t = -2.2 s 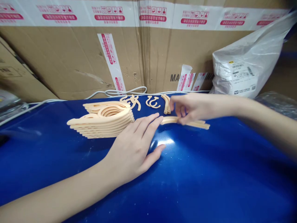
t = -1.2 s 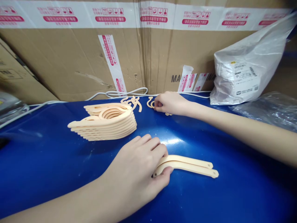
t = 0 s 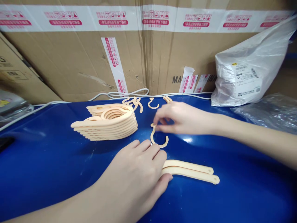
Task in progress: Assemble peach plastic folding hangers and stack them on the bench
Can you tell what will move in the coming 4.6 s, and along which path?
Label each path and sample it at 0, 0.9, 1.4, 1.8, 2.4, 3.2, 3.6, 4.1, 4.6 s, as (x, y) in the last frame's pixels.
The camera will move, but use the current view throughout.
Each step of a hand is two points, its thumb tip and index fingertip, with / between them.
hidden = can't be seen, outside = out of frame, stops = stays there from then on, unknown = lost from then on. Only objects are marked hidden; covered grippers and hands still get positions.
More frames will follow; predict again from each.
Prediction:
small peach hanger end piece: (140, 105) (148, 109) (153, 106) (153, 106) (154, 106) (183, 127) (184, 132) (179, 135) (174, 131)
small peach hanger end piece: (135, 104) (143, 110) (150, 106) (150, 106) (150, 107) (175, 129) (178, 132) (180, 132) (179, 127)
left hand: (166, 170)/(160, 170) (162, 170)/(154, 172) (161, 170)/(154, 171) (161, 171)/(153, 171) (160, 172)/(153, 172) (163, 173)/(156, 173) stops
right hand: (158, 128)/(156, 128) (138, 111)/(137, 109) (149, 100)/(146, 98) (153, 100)/(149, 99) (153, 101)/(152, 99) (187, 119)/(189, 120) (189, 123)/(188, 123) (192, 131)/(188, 129) (183, 126)/(180, 125)

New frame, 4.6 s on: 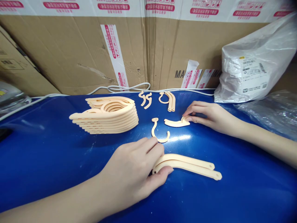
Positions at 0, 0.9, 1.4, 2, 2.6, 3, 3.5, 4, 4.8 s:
peach long curved hanger arm: (187, 166) (182, 157) (181, 156) (185, 159) (194, 160) (159, 148) (149, 143) (155, 137) (158, 140)
peach long curved hanger arm: (184, 159) (179, 150) (179, 149) (181, 151) (177, 147) stops
peach plastic hanger hook: (155, 138) (155, 138) (150, 130) (179, 112) (181, 109) (180, 110) (178, 114) (179, 112) (176, 115)
small peach hanger end piece: (177, 125) (173, 121) stops
left hand: (167, 164)/(160, 164) (164, 156)/(155, 154) (157, 159)/(157, 160) (166, 165)/(162, 167) (167, 157)/(161, 158) (153, 117)/(158, 129) (157, 142)/(155, 151) (162, 142)/(166, 140) (163, 144)/(164, 138)
right hand: (188, 119)/(184, 119) (175, 118)/(169, 117) (154, 122)/(158, 123) (170, 123)/(174, 127) (174, 115)/(177, 125) (172, 120)/(173, 127) (171, 124)/(171, 110) (174, 120)/(172, 108) (170, 125)/(168, 112)

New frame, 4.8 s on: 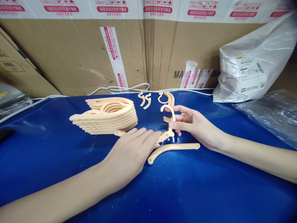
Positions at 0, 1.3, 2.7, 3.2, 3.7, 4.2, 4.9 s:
peach long curved hanger arm: (155, 139) (158, 142) (156, 141) (156, 141) (157, 141) (155, 141) (140, 152)
peach long curved hanger arm: (173, 146) (173, 146) (173, 146) (173, 146) (173, 146) (173, 146) (164, 148)
peach plastic hanger hook: (173, 115) (175, 114) (176, 115) (178, 115) (179, 115) (179, 119) (160, 113)
left hand: (159, 143)/(161, 138) (159, 142)/(163, 140) (160, 143)/(159, 140) (162, 146)/(160, 134) (159, 146)/(160, 134) (161, 144)/(160, 139) (163, 135)/(158, 145)
right hand: (167, 125)/(165, 112) (172, 122)/(166, 109) (171, 124)/(169, 112) (170, 123)/(172, 112) (170, 124)/(174, 111) (167, 130)/(169, 115) (168, 149)/(164, 150)

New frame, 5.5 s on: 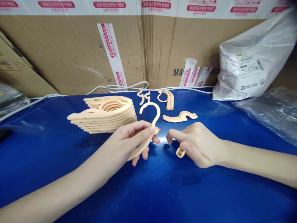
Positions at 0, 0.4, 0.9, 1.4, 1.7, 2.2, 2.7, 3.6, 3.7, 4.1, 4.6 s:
peach long curved hanger arm: (135, 153) (134, 160) (134, 160) (133, 162) (130, 166) (132, 163) (133, 163) (133, 163) (134, 163) stops
peach long curved hanger arm: (182, 151) (173, 142) (175, 141) (175, 139) (175, 141) (174, 142) (175, 141) (175, 140) (176, 140) (176, 139) (177, 144)
peach plastic hanger hook: (158, 112) (157, 116) (157, 118) (159, 119) (159, 120) (159, 118) (158, 119) (160, 119) stops
left hand: (162, 129)/(159, 141) (164, 132)/(161, 138) (160, 131)/(162, 134) (161, 134)/(161, 137) (161, 136)/(161, 143) (160, 137)/(160, 141) (160, 136)/(160, 141) (162, 137)/(166, 137) (162, 136)/(166, 137) (163, 137)/(166, 138) (166, 138)/(164, 147)
right hand: (175, 145)/(171, 147) (169, 142)/(175, 147) (168, 145)/(168, 144) (167, 143)/(168, 140) (166, 147)/(169, 143) (166, 147)/(168, 144) (166, 148)/(169, 144) (170, 143)/(175, 142) (170, 144)/(174, 142) (169, 144)/(174, 141) (170, 148)/(172, 148)

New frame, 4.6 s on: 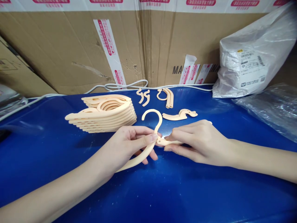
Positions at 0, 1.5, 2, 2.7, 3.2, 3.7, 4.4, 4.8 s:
peach long curved hanger arm: (135, 162) (104, 147) (103, 146) (181, 136) (198, 131) (191, 137) (182, 143) (181, 139)
peach long curved hanger arm: (176, 142) (177, 133) (170, 123) (179, 107) (192, 106) (186, 114) (186, 111) (190, 109)
peach plastic hanger hook: (160, 117) (168, 123) (166, 119) (177, 115) (190, 111) (182, 118) (181, 116) (184, 115)
small peach hanger end piece: (174, 117) (174, 117) (174, 117) (172, 117) (174, 125) (151, 146) (156, 134) (163, 133)
small peach hanger end piece: (187, 111) (187, 111) (187, 111) (183, 115) (180, 118) (159, 135) stops
left hand: (165, 136)/(163, 145) (160, 150)/(158, 144) (161, 152)/(159, 142) (174, 137)/(172, 135) (175, 164)/(173, 127) (155, 159)/(155, 136) (157, 135)/(154, 142) (160, 138)/(166, 133)
right hand: (169, 147)/(171, 147) (167, 151)/(173, 122) (172, 139)/(163, 129) (189, 114)/(183, 117) (199, 109)/(197, 110) (188, 128)/(185, 122) (183, 145)/(178, 141) (183, 143)/(175, 134)

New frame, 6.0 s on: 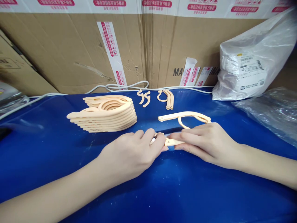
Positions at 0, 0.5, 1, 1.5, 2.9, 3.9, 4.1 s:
peach long curved hanger arm: (178, 142) (179, 142) (178, 144) (179, 143) (186, 156) (180, 146) (180, 146)
peach long curved hanger arm: (185, 114) (182, 118) (180, 120) (182, 115) (177, 110) (181, 109) (181, 109)
peach plastic hanger hook: (180, 120) (178, 123) (176, 124) (178, 121) (175, 115) (176, 112) (175, 112)
small peach hanger end piece: (155, 139) (164, 142) (162, 148) hidden (127, 146) (156, 144) (157, 145)
small peach hanger end piece: (160, 134) (160, 134) (160, 134) (160, 134) (160, 134) (161, 126) (162, 127)
left hand: (162, 146)/(157, 141) (165, 145)/(154, 143) (163, 145)/(153, 148) (168, 148)/(158, 145) (156, 172)/(154, 174) (163, 148)/(159, 139) (166, 150)/(159, 141)
right hand: (179, 144)/(168, 139) (178, 147)/(166, 141) (177, 148)/(164, 144) (177, 147)/(167, 142) (186, 122)/(176, 119) (184, 120)/(177, 115) (184, 120)/(177, 115)

